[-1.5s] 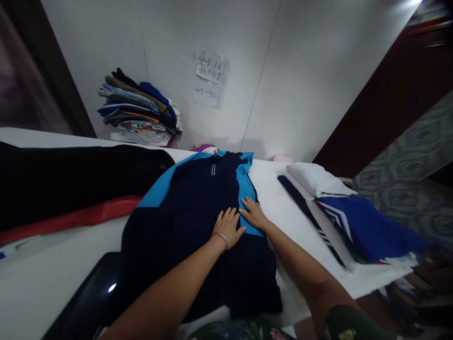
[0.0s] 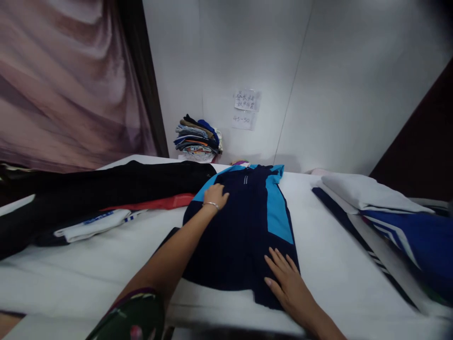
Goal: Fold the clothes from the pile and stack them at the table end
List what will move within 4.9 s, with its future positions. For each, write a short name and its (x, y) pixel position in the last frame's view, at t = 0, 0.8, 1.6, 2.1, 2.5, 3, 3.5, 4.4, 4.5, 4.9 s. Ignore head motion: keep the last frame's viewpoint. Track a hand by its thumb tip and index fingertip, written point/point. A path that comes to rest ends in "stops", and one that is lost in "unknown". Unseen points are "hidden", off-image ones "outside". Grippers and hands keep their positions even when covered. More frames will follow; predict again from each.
navy and light blue hooded jacket: (242, 225) (237, 222) (241, 235) (244, 222) (259, 226) stops
right hand: (267, 279)/(264, 256) (267, 281)/(263, 257) (263, 184)/(263, 183) (269, 129)/(271, 127) unknown

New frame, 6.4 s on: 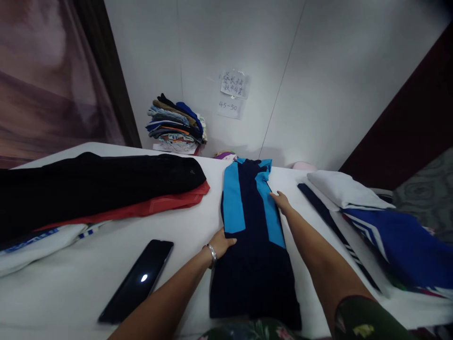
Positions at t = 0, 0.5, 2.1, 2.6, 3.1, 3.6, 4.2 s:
navy and light blue hooded jacket: (253, 231) (249, 233) (201, 221) (213, 229) (232, 241) (244, 238) (247, 237)
left hand: (238, 241)/(238, 230) (235, 240)/(234, 231) (143, 205)/(153, 199) unknown
right hand: (270, 192)/(277, 190) (268, 226)/(267, 220) (294, 204)/(295, 199) (347, 249)/(333, 249) (380, 244)/(376, 238) (352, 289)/(365, 306) (286, 208)/(281, 194)

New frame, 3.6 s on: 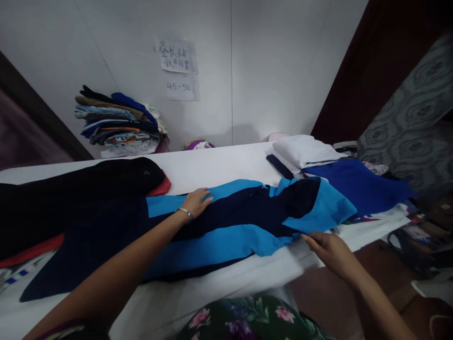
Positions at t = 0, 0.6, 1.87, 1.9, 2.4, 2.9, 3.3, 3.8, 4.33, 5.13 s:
navy and light blue hooded jacket: (205, 227) (212, 224) (210, 227) (210, 226) (222, 222) (232, 222) (232, 220) (231, 221) (227, 222) (231, 225)
left hand: (212, 197)/(211, 192) (208, 200)/(212, 201) (192, 198)/(189, 197) (191, 197)/(189, 196) (195, 192)/(190, 192) (164, 196)/(164, 197) (164, 196)/(154, 203) (141, 195)/(139, 202) (93, 208)/(96, 208) (132, 250)/(126, 252)
right hand: (303, 241)/(313, 251) (249, 184)/(243, 172) (250, 188)/(248, 186) (251, 187)/(249, 185) (267, 182)/(275, 183) (266, 182)/(268, 180) (266, 184)/(269, 187) stops

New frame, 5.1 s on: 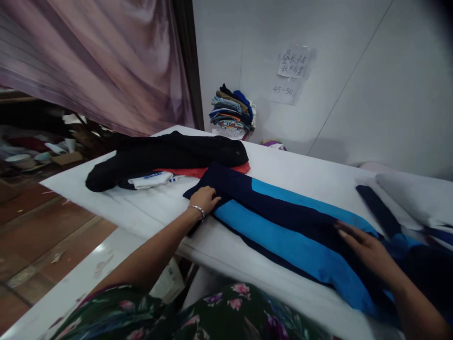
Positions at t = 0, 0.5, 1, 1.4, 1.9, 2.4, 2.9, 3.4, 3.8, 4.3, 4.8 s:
navy and light blue hooded jacket: (292, 227) (294, 228) (293, 226) (270, 210) (276, 214) (276, 212) (257, 208) (254, 205) stops
left hand: (219, 197)/(214, 196) (206, 193)/(200, 187) (201, 189)/(196, 184) (234, 198)/(234, 186) (240, 214)/(246, 211) unknown

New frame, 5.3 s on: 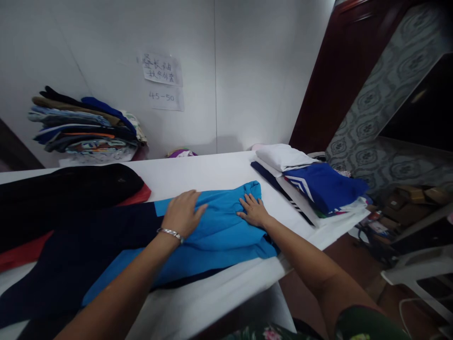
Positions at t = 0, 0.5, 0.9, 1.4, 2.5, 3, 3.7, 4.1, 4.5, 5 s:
navy and light blue hooded jacket: (166, 238) (168, 241) (170, 241) (169, 243) (165, 240) (188, 239) (191, 238) (191, 240) (193, 238) (197, 232)
left hand: (205, 206)/(200, 194) (217, 222)/(211, 208) (218, 222)/(211, 208) (218, 221)/(212, 208) (219, 221)/(212, 208) (220, 223)/(214, 209) (76, 240)/(43, 254) (86, 243)/(65, 250) (82, 231)/(74, 246) (97, 187)/(83, 196)
right hand: (236, 213)/(240, 199) (247, 183)/(251, 176) (254, 186)/(256, 184) (251, 189)/(255, 179) (243, 225)/(242, 204) (227, 228)/(228, 212) (190, 229)/(191, 209) (186, 236)/(187, 221) unknown

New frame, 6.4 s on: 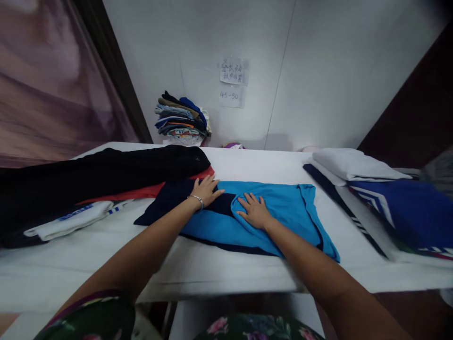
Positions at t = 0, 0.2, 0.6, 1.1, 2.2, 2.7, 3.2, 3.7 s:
navy and light blue hooded jacket: (237, 217) (231, 215) (229, 217) (225, 215) (220, 218) (220, 217) (219, 214) (223, 215)
left hand: (221, 190)/(217, 181) (224, 197)/(219, 187) (223, 197)/(219, 187) (232, 180)/(230, 180) (234, 182)/(231, 185) (234, 182)/(230, 181) (231, 180)/(229, 176) (257, 202)/(257, 194)
right hand: (237, 211)/(238, 198) (238, 206)/(239, 193) (269, 190)/(273, 185) (269, 189)/(275, 181) (288, 184)/(293, 191) (289, 187)/(292, 188) (284, 191)/(286, 187) (287, 186)/(288, 182)

